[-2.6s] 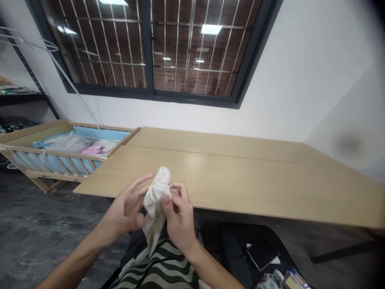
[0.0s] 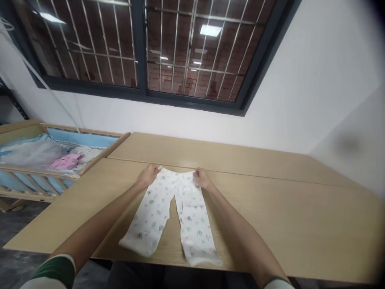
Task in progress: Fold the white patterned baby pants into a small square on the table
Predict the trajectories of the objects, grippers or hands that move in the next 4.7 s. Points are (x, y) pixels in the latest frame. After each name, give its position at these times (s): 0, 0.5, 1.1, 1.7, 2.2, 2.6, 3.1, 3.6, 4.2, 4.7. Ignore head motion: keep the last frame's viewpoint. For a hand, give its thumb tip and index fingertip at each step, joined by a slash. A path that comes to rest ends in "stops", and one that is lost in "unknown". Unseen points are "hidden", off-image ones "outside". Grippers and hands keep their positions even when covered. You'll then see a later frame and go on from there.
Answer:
white patterned baby pants: (174, 201) (177, 203) (172, 200) (158, 201) (151, 212) (144, 213) (149, 203) (152, 210) (155, 209) (155, 203)
left hand: (160, 168)/(159, 173) (178, 179)/(175, 178) (228, 263)/(219, 260) (177, 246)/(176, 258) (123, 243)/(118, 261) (138, 265)/(135, 238) (144, 272)/(138, 246) (141, 270)/(143, 250) (127, 263)/(142, 256) (143, 208)/(149, 204)
right hand: (192, 172)/(194, 174) (191, 171)/(193, 172) (193, 174)/(195, 172) (177, 163)/(179, 159) (157, 168)/(157, 164) (121, 198)/(122, 186) (135, 217)/(129, 203) (158, 173)/(156, 165) (155, 267)/(148, 256) (164, 209)/(160, 205)

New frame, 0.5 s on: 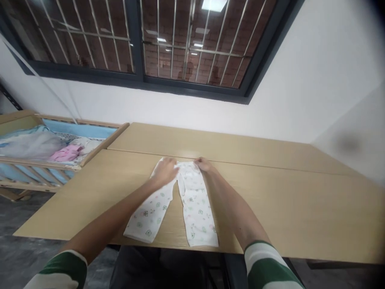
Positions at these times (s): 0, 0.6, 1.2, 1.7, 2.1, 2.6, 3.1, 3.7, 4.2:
white patterned baby pants: (179, 193) (175, 190) (161, 191) (154, 202) (148, 203) (152, 193) (155, 200) (158, 199) (158, 194)
left hand: (180, 170)/(177, 169) (229, 247)/(221, 244) (181, 234)/(180, 244) (128, 230)/(125, 247) (144, 251)/(140, 226) (150, 256)/(143, 233) (147, 254)/(149, 237) (133, 248)/(148, 242) (147, 199)/(152, 194)
right hand: (193, 162)/(195, 163) (195, 165)/(197, 162) (179, 154)/(181, 150) (158, 160)/(158, 155) (124, 189)/(124, 178) (139, 207)/(133, 194) (160, 164)/(157, 156) (161, 251)/(153, 242) (167, 199)/(164, 195)

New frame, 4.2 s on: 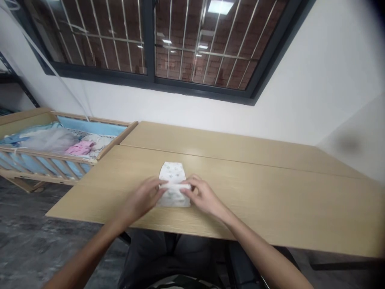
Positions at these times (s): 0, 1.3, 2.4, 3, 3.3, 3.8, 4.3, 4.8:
left hand: (164, 187)/(168, 184) (177, 209)/(173, 195) (161, 198)/(165, 196) (163, 190)/(164, 187) (164, 179)/(161, 168) (180, 182)/(173, 165) (171, 188)/(166, 173) (169, 189)/(168, 176)
right hand: (182, 188)/(178, 185) (158, 206)/(148, 196) (177, 183)/(175, 184) (186, 192)/(179, 190) (182, 177)/(183, 176) (174, 183)/(173, 168) (179, 188)/(178, 173) (181, 187)/(178, 171)

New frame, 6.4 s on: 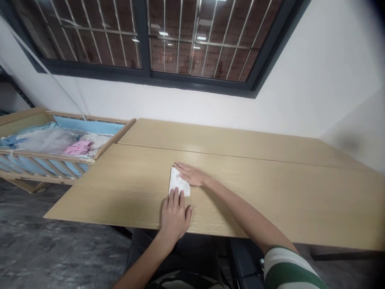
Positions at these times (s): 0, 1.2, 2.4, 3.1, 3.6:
left hand: (188, 205)/(182, 190) (181, 206)/(182, 198) (182, 207)/(182, 198) (177, 204)/(177, 194) (180, 186)/(170, 180)
right hand: (178, 175)/(173, 165) (187, 169)/(186, 167) (188, 168)/(187, 169) (192, 165)/(192, 172) (196, 163)/(194, 170)

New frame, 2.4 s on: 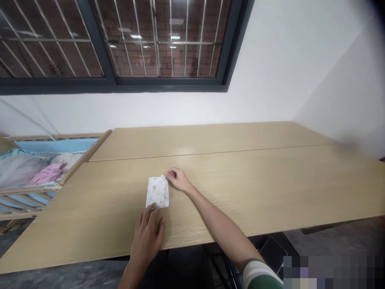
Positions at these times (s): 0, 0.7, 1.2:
left hand: (161, 219)/(161, 209) (157, 216)/(156, 205) (158, 196)/(148, 191)
right hand: (166, 174)/(165, 175) (168, 171)/(171, 177) (172, 168)/(172, 175)

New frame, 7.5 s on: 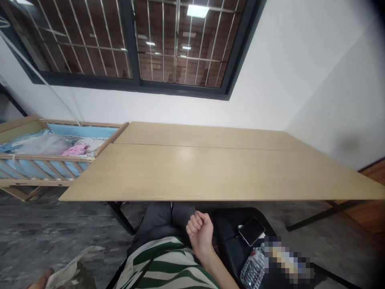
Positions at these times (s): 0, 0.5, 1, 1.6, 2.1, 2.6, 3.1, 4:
white patterned baby pants: hidden (99, 227) (148, 188) (172, 177) (172, 171) (171, 167) (170, 167) (161, 174)
right hand: (198, 211)/(202, 225) (122, 238)/(138, 184) (173, 183)/(166, 181) (187, 153)/(187, 154) (185, 149)/(186, 148) unknown

